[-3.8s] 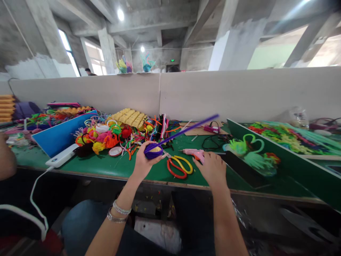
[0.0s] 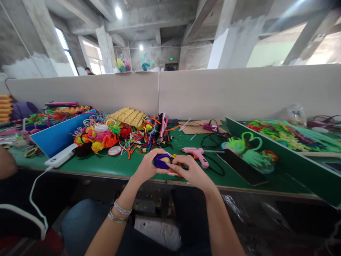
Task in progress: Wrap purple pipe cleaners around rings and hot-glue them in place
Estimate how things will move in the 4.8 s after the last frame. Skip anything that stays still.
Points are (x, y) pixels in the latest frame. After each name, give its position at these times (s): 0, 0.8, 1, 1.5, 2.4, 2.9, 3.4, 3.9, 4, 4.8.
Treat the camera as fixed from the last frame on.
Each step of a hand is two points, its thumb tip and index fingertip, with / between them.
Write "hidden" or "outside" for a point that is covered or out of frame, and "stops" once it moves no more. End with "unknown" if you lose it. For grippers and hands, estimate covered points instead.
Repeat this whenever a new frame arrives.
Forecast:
left hand: (171, 173)/(166, 155) (171, 176)/(167, 155) (170, 178)/(168, 156) (164, 175)/(166, 156) (162, 175)/(164, 155) (171, 179)/(168, 155) (171, 176)/(168, 157) (170, 182)/(171, 161) (171, 182)/(170, 164) (166, 170)/(164, 152)
right hand: (168, 164)/(173, 170) (172, 167)/(181, 178) (172, 169)/(183, 179) (172, 170)/(185, 180) (173, 169)/(182, 180) (175, 167)/(181, 176) (174, 167)/(179, 175) (174, 168)/(181, 177) (174, 168)/(181, 178) (175, 162)/(178, 174)

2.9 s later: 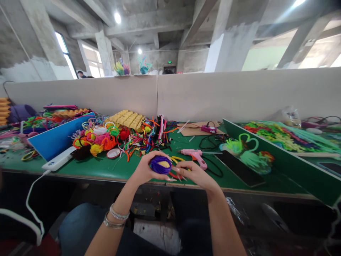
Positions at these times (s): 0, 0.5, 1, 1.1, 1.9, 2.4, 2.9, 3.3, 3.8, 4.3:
left hand: (169, 181)/(166, 157) (169, 178)/(166, 159) (168, 184)/(169, 163) (169, 184)/(168, 166) (165, 172)/(162, 154) (164, 170)/(161, 153) (169, 177)/(165, 159) (167, 173)/(168, 163) (169, 172)/(170, 161) (169, 172)/(169, 155)

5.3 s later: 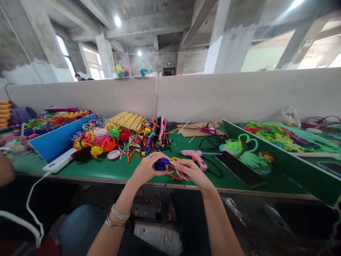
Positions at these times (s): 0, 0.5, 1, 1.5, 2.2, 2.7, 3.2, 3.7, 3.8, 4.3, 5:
yellow form wrapped in purple pipe cleaner: (162, 164) (162, 165) (163, 163) (159, 158) (161, 161) (156, 158) stops
pink hot glue gun: (195, 155) (195, 155) (195, 155) (195, 155) (195, 154) (193, 144) (185, 146) stops
left hand: (170, 174)/(167, 159) (170, 175)/(166, 159) (169, 169)/(169, 157) (157, 154)/(157, 148) (164, 162)/(163, 153) (159, 160)/(157, 149) stops
right hand: (174, 163)/(180, 174) (171, 163)/(177, 174) (170, 161)/(177, 172) (192, 149)/(188, 154) (194, 158)/(201, 158) (186, 154)/(197, 150) (181, 155)/(189, 151) (180, 156)/(186, 152) (180, 156)/(186, 152) (181, 156)/(187, 152) (184, 156)/(189, 152)

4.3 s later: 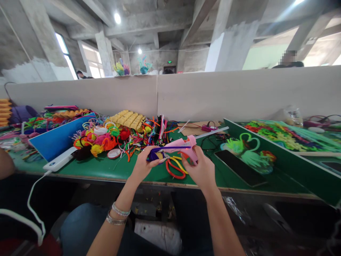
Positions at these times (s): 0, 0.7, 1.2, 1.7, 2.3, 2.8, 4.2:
yellow form wrapped in purple pipe cleaner: (156, 156) (155, 155) (154, 154) (152, 154) (151, 152) (151, 152) (146, 150)
left hand: (161, 159)/(158, 148) (160, 158)/(157, 147) (159, 157)/(155, 146) (158, 156)/(154, 147) (153, 152)/(150, 145) (151, 150)/(150, 144) (144, 145)/(145, 142)

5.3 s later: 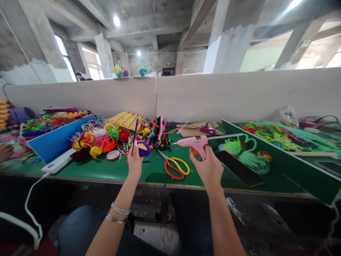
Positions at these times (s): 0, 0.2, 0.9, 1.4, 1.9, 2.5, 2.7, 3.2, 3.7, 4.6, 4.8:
yellow form wrapped in purple pipe cleaner: (142, 149) (144, 149) (153, 155) (158, 160) (159, 161) (160, 162) (160, 162) (160, 161) (158, 159) (152, 157) (151, 156)
pink hot glue gun: (196, 144) (194, 150) (191, 153) stops
left hand: (136, 143)/(137, 139) (138, 143)/(141, 141) (155, 151)/(154, 148) (163, 164)/(162, 153) (164, 167)/(163, 154) (167, 168)/(165, 157) (165, 168)/(161, 155) (165, 167)/(157, 157) (159, 160)/(150, 155) (150, 153)/(142, 152) (148, 153)/(140, 152)
right hand: (192, 151)/(200, 149) (193, 156)/(200, 156) (191, 152)/(195, 150) (166, 162)/(165, 154) (168, 161)/(167, 165) (170, 164)/(170, 169) (170, 163)/(170, 169) (170, 163)/(173, 169) (169, 162)/(173, 171) (164, 160)/(167, 173) (163, 161)/(165, 172)

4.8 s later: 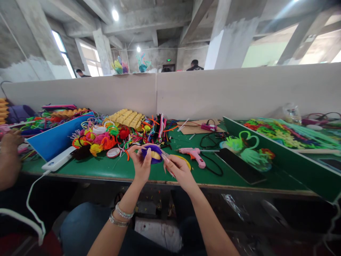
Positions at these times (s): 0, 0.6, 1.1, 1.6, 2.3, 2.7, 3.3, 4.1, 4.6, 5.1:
yellow form wrapped in purple pipe cleaner: (152, 154) (152, 154) (150, 152) (149, 152) (149, 152) (149, 152) (152, 157) (156, 158) stops
left hand: (149, 151)/(141, 149) (148, 150)/(141, 149) (143, 148)/(137, 147) (143, 148)/(137, 147) (142, 147)/(137, 146) (147, 150)/(137, 144) (162, 172)/(156, 151) (163, 167)/(163, 153) (167, 170)/(165, 154) (167, 170)/(163, 152)
right hand: (164, 158)/(166, 170) (162, 159)/(164, 170) (162, 158)/(163, 169) (161, 158)/(163, 169) (159, 158)/(161, 170) (160, 160)/(163, 171) (165, 161)/(167, 170) (169, 161)/(170, 168) (171, 162)/(172, 170) (171, 162)/(174, 171)

